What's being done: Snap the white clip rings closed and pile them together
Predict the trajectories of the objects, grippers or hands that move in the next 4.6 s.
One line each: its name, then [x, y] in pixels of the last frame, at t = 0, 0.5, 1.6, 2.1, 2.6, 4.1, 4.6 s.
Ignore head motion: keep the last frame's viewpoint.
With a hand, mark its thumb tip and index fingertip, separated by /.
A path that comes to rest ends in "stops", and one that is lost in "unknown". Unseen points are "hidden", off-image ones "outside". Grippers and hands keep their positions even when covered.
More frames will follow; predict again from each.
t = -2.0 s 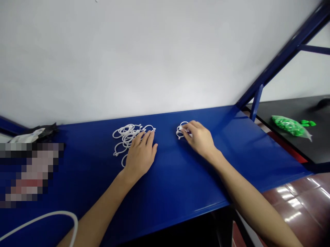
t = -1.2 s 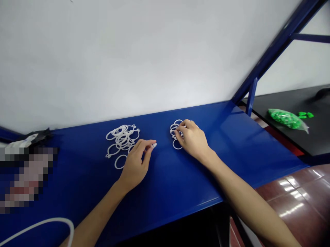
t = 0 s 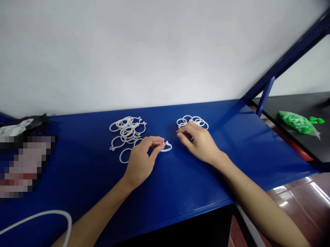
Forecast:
white clip ring: [166, 148] [164, 146] [193, 129] hidden hidden hidden hidden
white clip ring: [139, 143] hidden [142, 145] [155, 152] [160, 150] [203, 125] [210, 134]
white clip ring: hidden hidden hidden hidden hidden [138, 130] [147, 137]
left hand: [162, 144]/[164, 141] [162, 145]/[164, 145] [149, 142]/[145, 136] [160, 148]/[159, 149] [160, 145]/[159, 144] [132, 129]/[135, 122] [146, 135]/[147, 134]
right hand: [179, 134]/[178, 135] [166, 148]/[167, 151] [191, 129]/[191, 127] [163, 157]/[160, 148] [164, 150]/[165, 150] [199, 120]/[205, 126] [181, 132]/[182, 132]

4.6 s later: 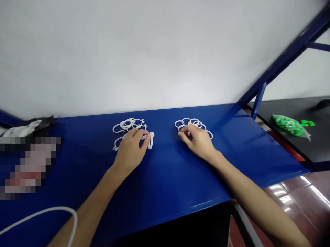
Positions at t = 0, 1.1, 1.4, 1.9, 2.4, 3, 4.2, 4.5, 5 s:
white clip ring: [148, 138] [168, 140] [166, 145] [166, 147] [167, 152] [201, 129] hidden hidden hidden
white clip ring: [151, 143] [160, 149] [165, 154] [165, 154] [165, 154] [168, 151] [167, 152] [168, 156] [189, 132]
left hand: [148, 136]/[149, 135] [159, 143]/[159, 133] [161, 143]/[164, 141] [163, 145]/[167, 143] [164, 149]/[174, 147] [169, 156]/[169, 155] [164, 147]/[166, 148] [163, 151]/[167, 153] [142, 140]/[141, 137]
right hand: [180, 133]/[181, 134] [171, 142]/[172, 146] [171, 144]/[170, 147] [170, 147]/[171, 151] [170, 155]/[172, 159] [199, 127]/[202, 129] [169, 150]/[169, 153] [167, 154]/[171, 159] [185, 130]/[184, 131]

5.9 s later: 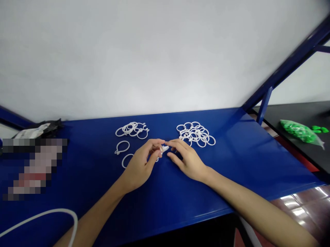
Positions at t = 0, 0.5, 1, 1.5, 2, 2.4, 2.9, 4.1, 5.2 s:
white clip ring: [164, 148] [167, 151] [170, 153] [167, 154] [168, 161] [187, 140] hidden hidden hidden
white clip ring: [157, 156] [165, 158] [155, 153] [147, 145] [147, 145] [151, 145] [154, 146] [167, 157] [203, 128]
left hand: [159, 150]/[164, 144] [160, 157]/[169, 145] [154, 144]/[160, 146] [164, 149]/[165, 144] [167, 156]/[169, 155] [158, 148]/[160, 140] [154, 147]/[154, 148] [165, 153]/[163, 153] [147, 144]/[147, 146]
right hand: [169, 154]/[164, 145] [169, 151]/[168, 152] [171, 152]/[166, 146] [170, 153]/[169, 150] [170, 160]/[169, 162] [186, 135]/[185, 135] [199, 125]/[199, 125] [170, 155]/[169, 156] [200, 123]/[199, 125]

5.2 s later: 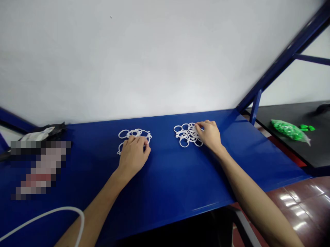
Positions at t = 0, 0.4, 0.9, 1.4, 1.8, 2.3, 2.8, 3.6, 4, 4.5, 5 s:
white clip ring: [146, 141] [155, 146] [166, 153] [168, 158] [184, 133] hidden hidden hidden hidden hidden hidden
white clip ring: hidden hidden hidden hidden hidden hidden hidden [158, 153] [161, 153] [162, 149] [164, 149]
left hand: [147, 144]/[147, 147] [153, 142]/[154, 147] [163, 150]/[165, 151] [163, 154]/[167, 156] [151, 145]/[150, 138] [145, 144]/[149, 145] [146, 145]/[147, 147] [151, 140]/[150, 141] [154, 144]/[155, 146] [143, 140]/[148, 142] [166, 156]/[161, 138]
right hand: [196, 124]/[195, 125] [175, 143]/[172, 138] [169, 151]/[167, 153] [169, 155]/[168, 159] [182, 133]/[180, 134] [193, 130]/[192, 129] [181, 137]/[179, 135] [165, 156]/[161, 148] [164, 155]/[163, 155] [169, 149]/[169, 151] [170, 148]/[171, 151]

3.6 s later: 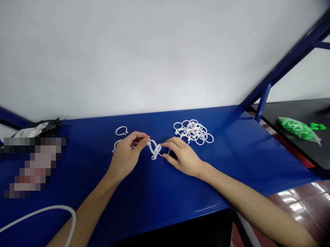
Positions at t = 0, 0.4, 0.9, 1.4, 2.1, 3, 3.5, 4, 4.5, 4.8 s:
white clip ring: [156, 152] [160, 152] [161, 148] [163, 148] [166, 145] [170, 154] [186, 129] hidden hidden hidden
white clip ring: [163, 150] [165, 155] [165, 155] [165, 155] hidden hidden [156, 151] [164, 152] [165, 152] [166, 156]
white clip ring: [152, 145] [155, 152] [150, 148] hidden hidden hidden hidden hidden hidden hidden
left hand: [149, 138]/[148, 139] [152, 142]/[154, 144] [141, 138]/[146, 140] [165, 155]/[160, 136] [161, 149]/[162, 141] [163, 152]/[165, 152] [159, 155]/[157, 159] [159, 149]/[160, 150] [162, 149]/[164, 147] [161, 152]/[166, 155]
right hand: [164, 155]/[160, 146] [163, 154]/[162, 154] [168, 148]/[168, 150] [170, 147]/[171, 149] [169, 143]/[171, 148] [164, 163]/[162, 151] [182, 130]/[183, 121] [169, 147]/[164, 148] [167, 152]/[166, 152] [168, 157]/[167, 160]

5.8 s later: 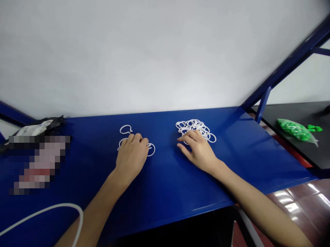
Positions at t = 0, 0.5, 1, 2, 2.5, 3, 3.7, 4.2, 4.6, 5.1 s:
white clip ring: [150, 150] [166, 154] [171, 148] [198, 130] hidden hidden hidden hidden hidden hidden
white clip ring: hidden hidden hidden hidden [156, 148] [169, 151] [172, 155] [199, 126] [197, 129] hidden
white clip ring: hidden hidden hidden hidden [154, 155] [162, 155] [162, 157] [162, 158] [166, 156] [173, 151]
left hand: [147, 145]/[147, 143] [163, 148]/[162, 151] [164, 146]/[165, 144] [148, 148]/[155, 141] [151, 143]/[154, 141] [165, 148]/[168, 144] [167, 152]/[171, 158] [162, 151]/[165, 151] [162, 148]/[163, 150] [168, 152]/[165, 157]
right hand: [181, 141]/[180, 138] [171, 156]/[171, 149] [175, 149]/[174, 143] [194, 128]/[193, 128] [184, 137]/[181, 135] [172, 151]/[170, 151] [173, 157]/[172, 159] [197, 122]/[194, 121] [194, 126]/[191, 123] [174, 148]/[172, 152]

